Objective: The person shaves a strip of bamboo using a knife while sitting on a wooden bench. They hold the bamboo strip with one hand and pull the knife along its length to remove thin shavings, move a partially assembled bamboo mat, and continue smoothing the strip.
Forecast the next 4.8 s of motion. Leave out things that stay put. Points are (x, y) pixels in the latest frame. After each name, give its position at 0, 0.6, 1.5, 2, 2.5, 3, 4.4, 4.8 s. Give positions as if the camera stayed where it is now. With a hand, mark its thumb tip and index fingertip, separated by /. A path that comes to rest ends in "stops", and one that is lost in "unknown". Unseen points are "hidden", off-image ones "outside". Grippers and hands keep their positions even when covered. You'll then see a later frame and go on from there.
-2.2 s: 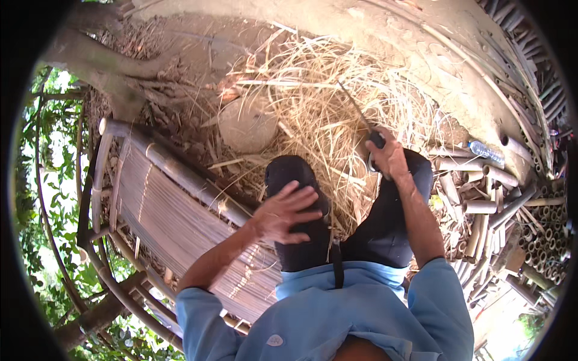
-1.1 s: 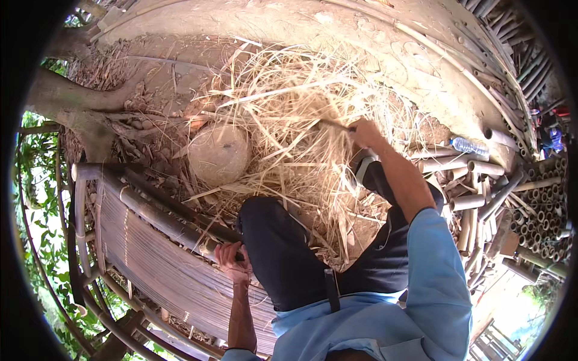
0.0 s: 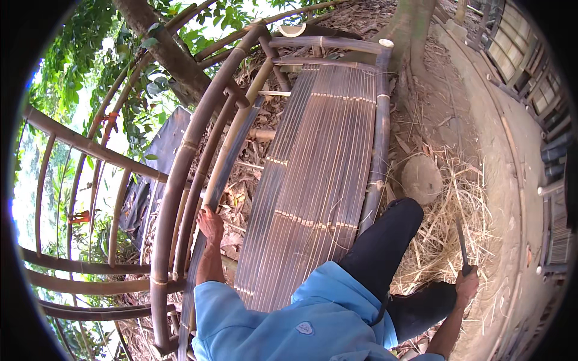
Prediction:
long knife with black handle: (463, 251) (467, 261) (464, 263) (432, 251) (415, 242) (434, 198) (443, 194) (426, 189)
long thin bamboo strip: (205, 226) (273, 198) hidden hidden hidden (426, 190) (421, 180) (418, 183)
left hand: (213, 213)/(205, 204) (266, 177)/(263, 164) unknown
right hand: (462, 272)/(471, 268) (459, 281)/(469, 280) (446, 285)/(457, 285) (428, 249)/(439, 246) (408, 248)/(420, 244) (425, 225)/(435, 227) (428, 230)/(436, 226) (412, 233)/(421, 229)

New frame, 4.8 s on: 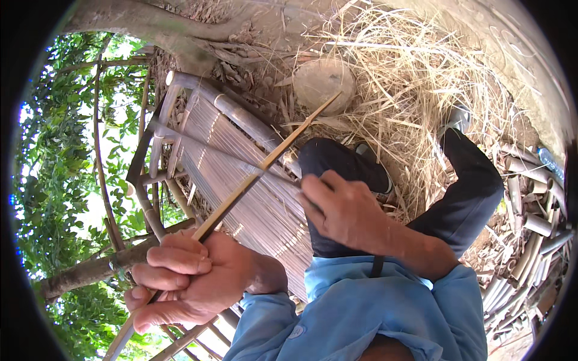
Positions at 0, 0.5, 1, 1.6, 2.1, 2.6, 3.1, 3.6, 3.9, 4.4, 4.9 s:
long knife with black handle: (257, 168) (303, 108) (265, 154) (332, 101) (346, 97) (294, 135) (292, 142) (272, 152) (294, 134) (326, 107) (351, 104)
long thin bamboo strip: (226, 206) (229, 189) (246, 175) (257, 154) (251, 178) (233, 188) (246, 192) (253, 184) (254, 181) (266, 160) (242, 167)
left hand: (142, 335)/(144, 289) (132, 325)/(139, 290) (118, 309)/(131, 292) (99, 284)/(107, 270) (81, 284)/(90, 274) (143, 324)/(164, 297) (161, 339)/(174, 307) (155, 335)/(161, 311) (149, 328)/(156, 308) (112, 295)/(133, 278) (112, 280)/(116, 263)
right hand: (306, 203)/(306, 191) (326, 151)/(332, 145) (318, 161)/(324, 155) (346, 123)/(347, 116) (358, 116)/(360, 110) (321, 159)/(330, 149) (320, 171)/(328, 164) (325, 160)/(329, 154) (336, 147)/(333, 137) (348, 121)/(350, 117) (368, 130)/(370, 121)

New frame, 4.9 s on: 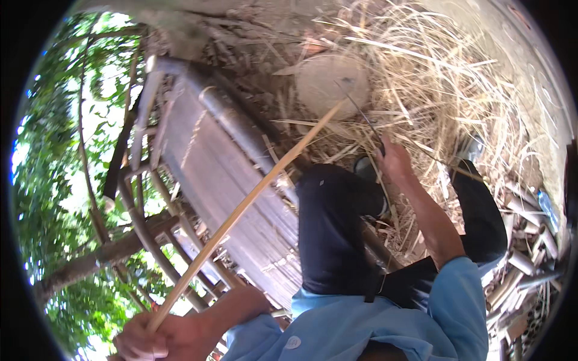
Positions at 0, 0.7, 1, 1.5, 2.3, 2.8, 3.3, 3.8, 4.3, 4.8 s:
long knife with black handle: (365, 117) (228, 278) (252, 218) (306, 127) (280, 222) (282, 225) (277, 191) (372, 109) (305, 122) (358, 98)
long thin bamboo strip: (230, 222) (229, 281) (239, 258) (240, 205) (229, 288) (243, 286) (249, 246) (254, 193) (264, 188) (275, 161)
left hand: outside outside outside outside outside outside outside outside outside/(124, 352) (86, 334)/(71, 309)
right hand: (378, 152)/(382, 142) (316, 260)/(315, 252) (326, 214)/(332, 209) (351, 155)/(350, 147) (330, 243)/(336, 237) (330, 241)/(335, 235) (343, 193)/(345, 187) (385, 144)/(384, 134) (344, 151)/(348, 144) (372, 124)/(374, 112)

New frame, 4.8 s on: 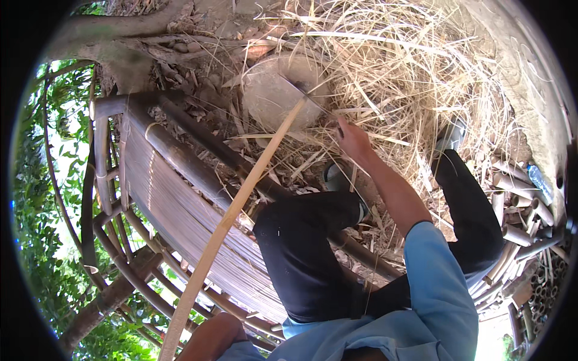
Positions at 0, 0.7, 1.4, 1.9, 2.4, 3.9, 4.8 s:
long knife with black handle: (318, 106) (498, 111) (485, 329) hidden (334, 322) (482, 162) (348, 286)
long thin bamboo strip: (226, 222) hidden (490, 338) (466, 283) (371, 318) (342, 296) (329, 306)
right hand: (337, 131)/(338, 118) (484, 168)/(486, 169) (440, 358)/(473, 309) unknown

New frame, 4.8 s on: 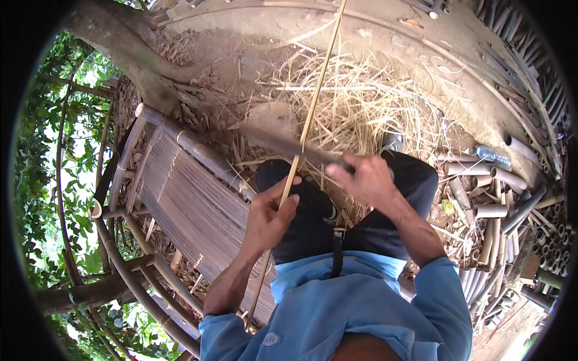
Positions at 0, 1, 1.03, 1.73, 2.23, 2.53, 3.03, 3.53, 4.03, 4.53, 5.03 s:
long knife with black handle: (305, 153) (344, 98) (346, 106) (333, 126) (336, 122) (399, 70) (359, 106) (322, 170) (332, 136) (406, 59) (307, 170)
long thin bamboo strip: (296, 162) (314, 156) (311, 153) (296, 156) (300, 155) (314, 164) (305, 146) (315, 144) (311, 157) (323, 174) (307, 142)
left hand: (294, 201)/(298, 182) (301, 194)/(299, 180) (300, 191)/(298, 178) (281, 214)/(285, 201) (263, 246)/(268, 234) (248, 278)/(253, 269) (281, 207)/(282, 196) (302, 206)/(304, 190) (283, 243)/(284, 227) (250, 284)/(252, 286) (299, 197)/(301, 182)
right hand: (323, 184)/(344, 178) (347, 117)/(347, 125) (351, 118)/(351, 127) (346, 135)/(354, 138) (351, 136)/(360, 135) (407, 91)/(405, 97) (372, 121)/(376, 132) (346, 161)/(359, 160) (355, 141)/(366, 138) (406, 77)/(413, 92) (326, 173)/(341, 166)

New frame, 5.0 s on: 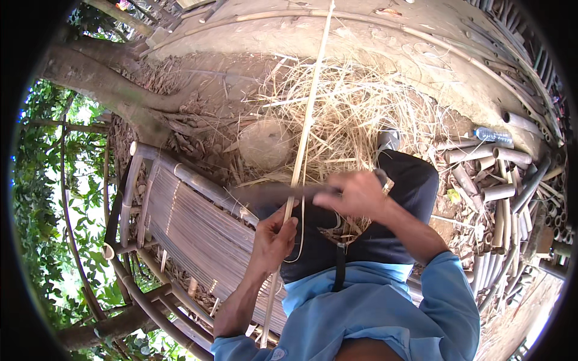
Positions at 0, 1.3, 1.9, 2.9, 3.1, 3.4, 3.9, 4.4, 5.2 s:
long knife with black handle: (303, 192) (390, 78) (309, 164) (330, 132) (341, 106) (390, 61) (313, 168) (331, 139) (334, 127)
long thin bamboo strip: (298, 164) (320, 192) (284, 164) (302, 191) (291, 191) (306, 207) (292, 178) (285, 196) (176, 259)
left hand: (296, 220)/(298, 204) (272, 305)/(278, 294) (279, 211)/(284, 194) (271, 275)/(281, 264) (260, 291)/(271, 283) (253, 312)/(259, 309) (285, 223)/(290, 219) (272, 251)/(278, 246) (129, 320)/(117, 321)
right hand: (320, 194)/(336, 182) (398, 100)/(400, 90) (325, 173)/(338, 168) (346, 151)/(360, 146) (360, 121)/(373, 117) (397, 74)/(410, 89) (323, 184)/(340, 176) (336, 160)/(350, 157) (319, 127)/(318, 129)

